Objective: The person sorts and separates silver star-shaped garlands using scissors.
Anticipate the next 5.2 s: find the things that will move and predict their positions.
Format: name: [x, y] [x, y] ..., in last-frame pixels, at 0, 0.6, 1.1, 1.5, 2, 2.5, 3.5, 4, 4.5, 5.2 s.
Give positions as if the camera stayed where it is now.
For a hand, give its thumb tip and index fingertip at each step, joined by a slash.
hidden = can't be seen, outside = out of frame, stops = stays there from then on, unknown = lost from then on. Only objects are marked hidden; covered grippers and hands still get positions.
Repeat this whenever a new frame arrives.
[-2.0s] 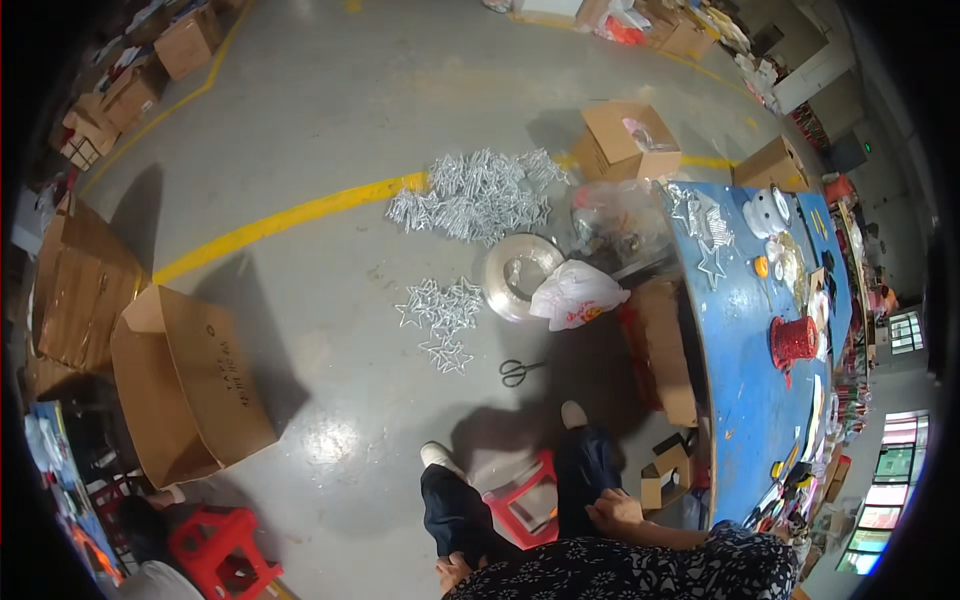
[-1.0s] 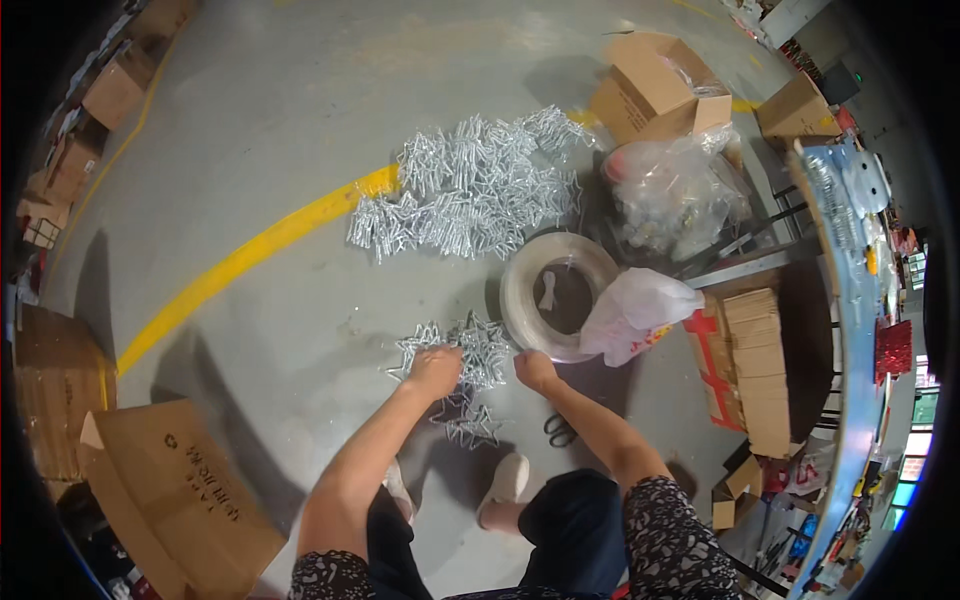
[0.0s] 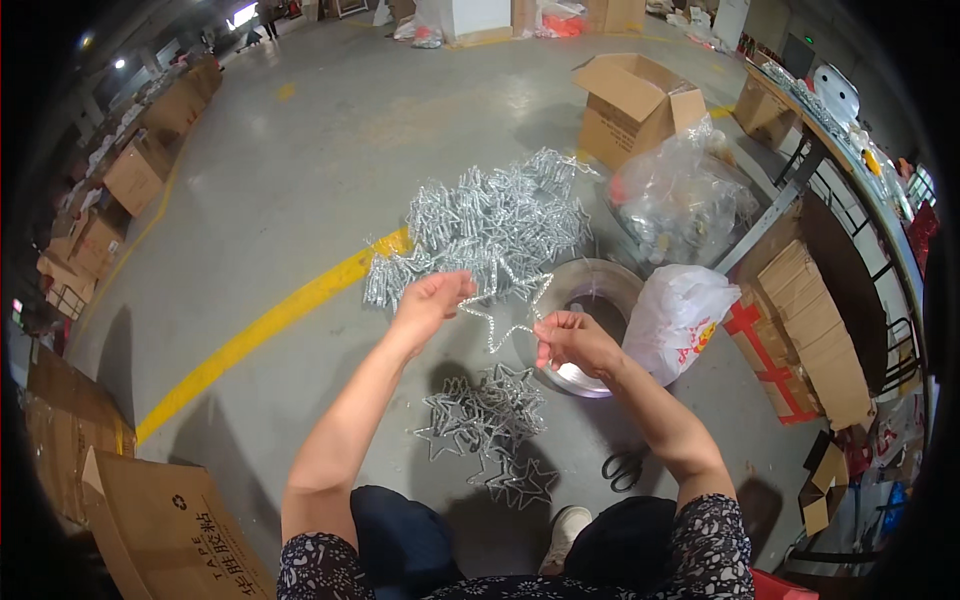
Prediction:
black-handled scissors: [624, 468] [624, 468] [624, 468] [624, 468] [624, 468] [621, 466] [583, 420] [562, 367] [557, 357] [571, 360]
silver star ornament: [506, 304] [490, 316] [499, 298] [505, 312] [511, 314] [565, 323] [461, 315] [485, 327] [488, 317] [488, 317]
left hand: [460, 281]/[469, 277] [465, 282]/[468, 269] [480, 302]/[483, 285] [492, 315]/[496, 308] [490, 321]/[503, 316] [553, 328]/[566, 318] [443, 282]/[447, 273] [480, 316]/[484, 301] [486, 323]/[494, 309] [481, 325]/[498, 312]
right hand: [539, 329]/[539, 339] [520, 336]/[523, 346] [528, 313]/[528, 262] [523, 319]/[513, 295] [526, 321]/[528, 312] [621, 468]/[622, 478] [566, 435]/[575, 435] [549, 381]/[571, 370] [545, 372]/[572, 359] [553, 370]/[580, 368]

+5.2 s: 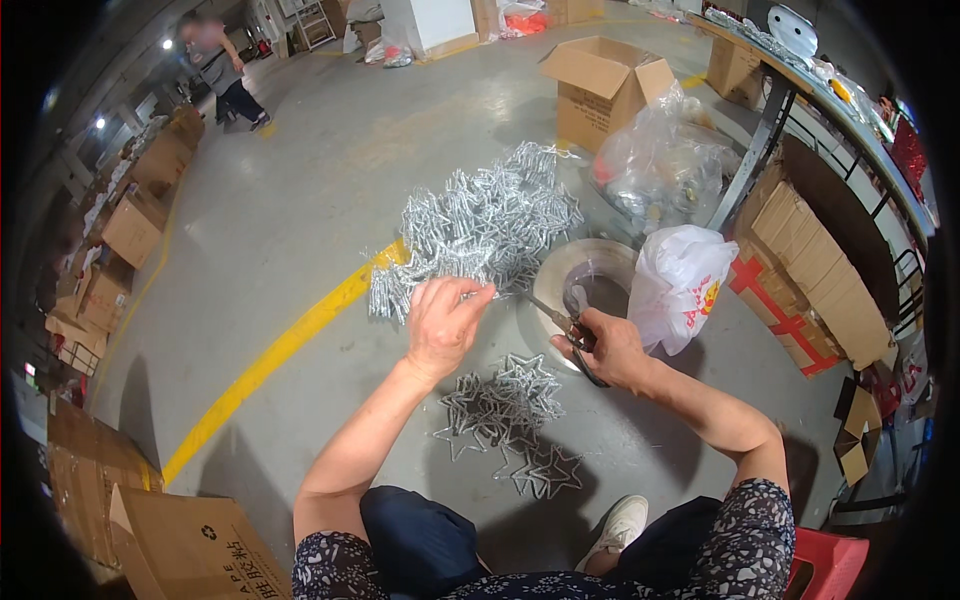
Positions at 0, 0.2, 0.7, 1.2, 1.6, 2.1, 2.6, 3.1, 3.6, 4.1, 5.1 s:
black-handled scissors: [570, 327] [578, 323] [580, 336] [578, 347] [580, 351] [589, 343] [582, 340] [581, 341] [581, 347] [579, 346] [585, 353]
silver star ornament: [483, 297] [495, 304] [500, 314] [514, 326] [513, 329] [501, 307] stops
left hand: [478, 307]/[491, 290] [486, 313]/[503, 300] [505, 319]/[506, 309] [519, 331]/[514, 323] [522, 337]/[518, 326] [498, 315]/[502, 305] [498, 314]/[503, 304] [498, 312]/[502, 304] [501, 312]/[505, 306] [502, 314]/[507, 303] [501, 310]/[501, 289]
right hand: [557, 343]/[585, 339] [562, 338]/[591, 336] [572, 361]/[591, 348] [567, 368]/[589, 357] [580, 364]/[593, 354] [601, 363]/[609, 348] [589, 356]/[601, 347] [587, 359]/[597, 350] [587, 362]/[599, 355] [583, 364]/[600, 357] [585, 361]/[595, 397]

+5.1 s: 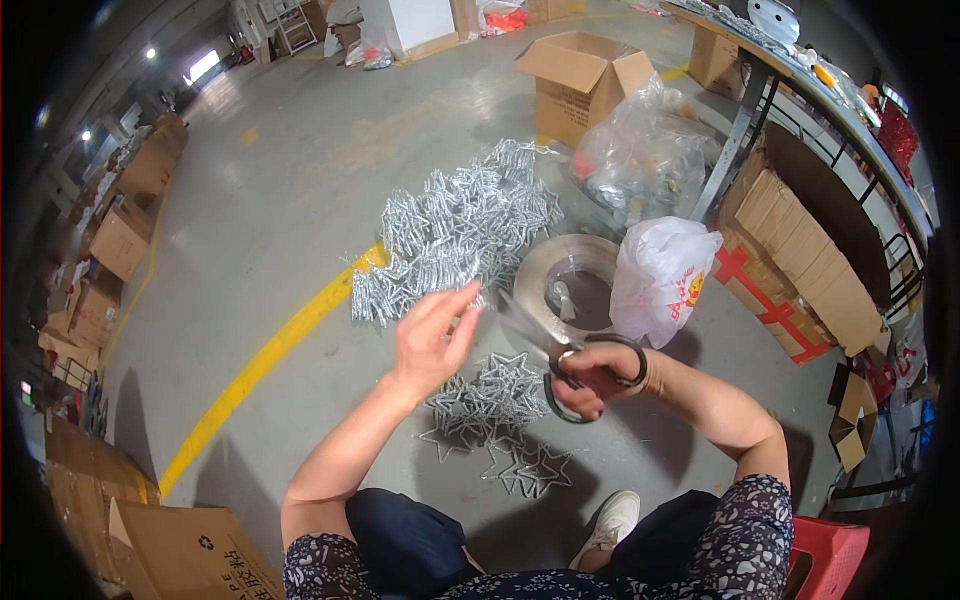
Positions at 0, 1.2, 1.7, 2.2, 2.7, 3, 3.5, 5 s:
black-handled scissors: [561, 352] [572, 363] [566, 367] [576, 376] [559, 383] [566, 388] [550, 354] [553, 318]
silver star ornament: [475, 304] [480, 391] [475, 402] [399, 404] [388, 401] stops
silver star ornament: hidden hidden hidden hidden hidden hidden [456, 346] [432, 352]
silver star ornament: hidden hidden hidden hidden hidden hidden [481, 348] [518, 378]
left hand: [475, 311]/[474, 290] [499, 354]/[499, 352] [498, 359]/[497, 361] [412, 371]/[412, 378] [457, 363]/[454, 364] [492, 381]/[488, 382] [458, 325]/[459, 324] [428, 312]/[425, 305]
right hand: [563, 360]/[575, 396] [563, 385]/[583, 384] [564, 377]/[584, 372] [561, 387]/[572, 386] [553, 393]/[564, 386] [557, 401]/[568, 397] [536, 369]/[548, 365] [542, 353]/[545, 337]

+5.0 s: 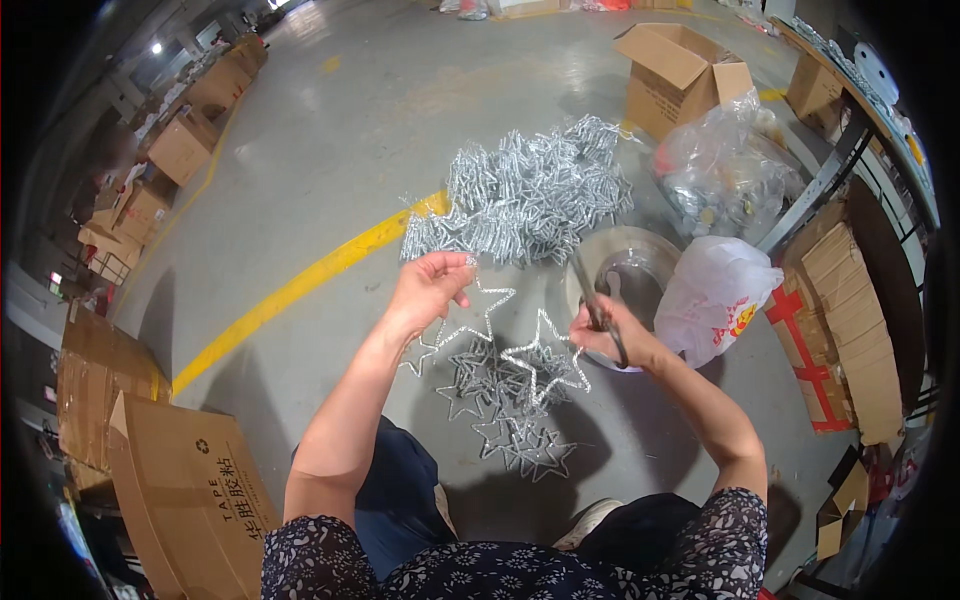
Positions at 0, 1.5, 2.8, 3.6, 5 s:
black-handled scissors: [595, 307] [541, 301] [582, 317] [560, 293] [642, 312]
silver star ornament: [466, 312] [492, 361] [515, 333] [523, 349] [503, 326]
left hand: [472, 271]/[471, 264] [518, 323]/[521, 314] [526, 318]/[529, 309] [536, 333]/[540, 327] [510, 299]/[510, 295]
right hand: [576, 340]/[583, 324] [560, 317]/[556, 288] [562, 336]/[567, 338] [559, 308]/[574, 308] [623, 302]/[624, 304]

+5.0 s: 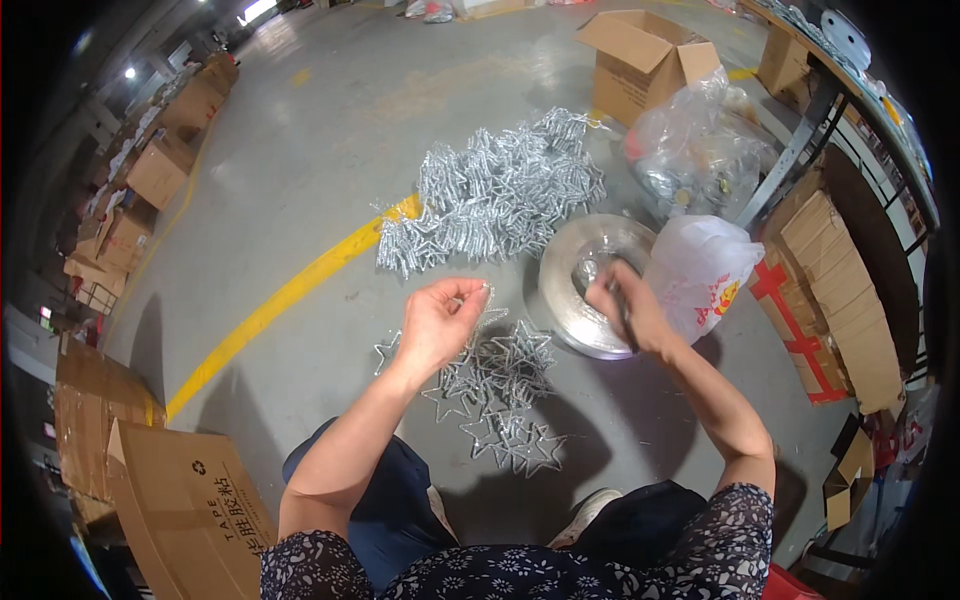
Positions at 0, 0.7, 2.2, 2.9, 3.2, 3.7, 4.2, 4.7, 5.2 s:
black-handled scissors: [617, 297] [558, 330] [556, 331] [553, 352] [576, 324] [545, 287] [539, 293] [545, 298] [555, 291]
silver star ornament: [475, 322] [482, 347] [469, 286] [472, 286] [486, 316] [508, 359] [523, 370] [516, 356] [525, 360]
left hand: [480, 295]/[480, 291] [496, 319]/[498, 317] [491, 296]/[483, 276] [488, 301]/[484, 286] [477, 295]/[472, 288] [507, 327]/[511, 321] [518, 335]/[519, 331] [502, 311]/[513, 310] [513, 317]/[524, 311]
right hand: [596, 288]/[598, 290] [560, 342]/[575, 336] [556, 346]/[572, 344] [550, 378]/[589, 392] [553, 343]/[555, 354] [526, 319]/[524, 307] [535, 308]/[539, 283] [525, 324]/[529, 320] [529, 313]/[530, 318]

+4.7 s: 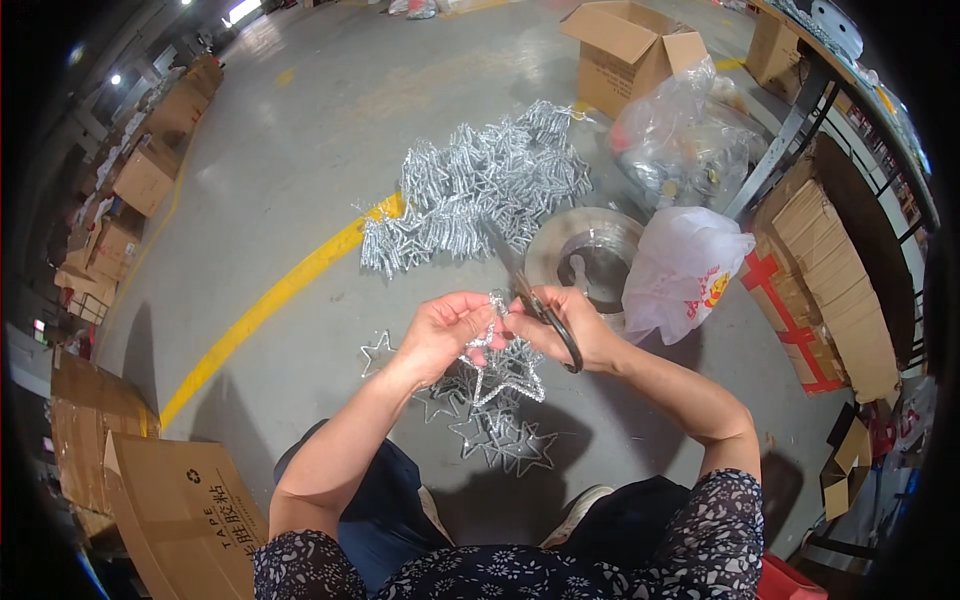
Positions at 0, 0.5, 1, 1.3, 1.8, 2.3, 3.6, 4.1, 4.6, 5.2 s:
black-handled scissors: [530, 298] [540, 291] [632, 376] [653, 405] [660, 423] stops
left hand: [488, 311]/[499, 309] [499, 317]/[510, 311] [471, 303]/[480, 307] [476, 300]/[486, 299] [485, 310]/[499, 308] [485, 306]/[496, 304] [497, 307]/[499, 323] [483, 296]/[504, 308] stops
right hand: [511, 324]/[515, 319] [514, 313]/[516, 317] [621, 388]/[633, 377] [642, 380]/[649, 379] [523, 322]/[498, 341] [511, 324]/[498, 331] [505, 336]/[513, 321] [511, 322]/[519, 320] [513, 321]/[515, 322] [511, 317]/[515, 307]

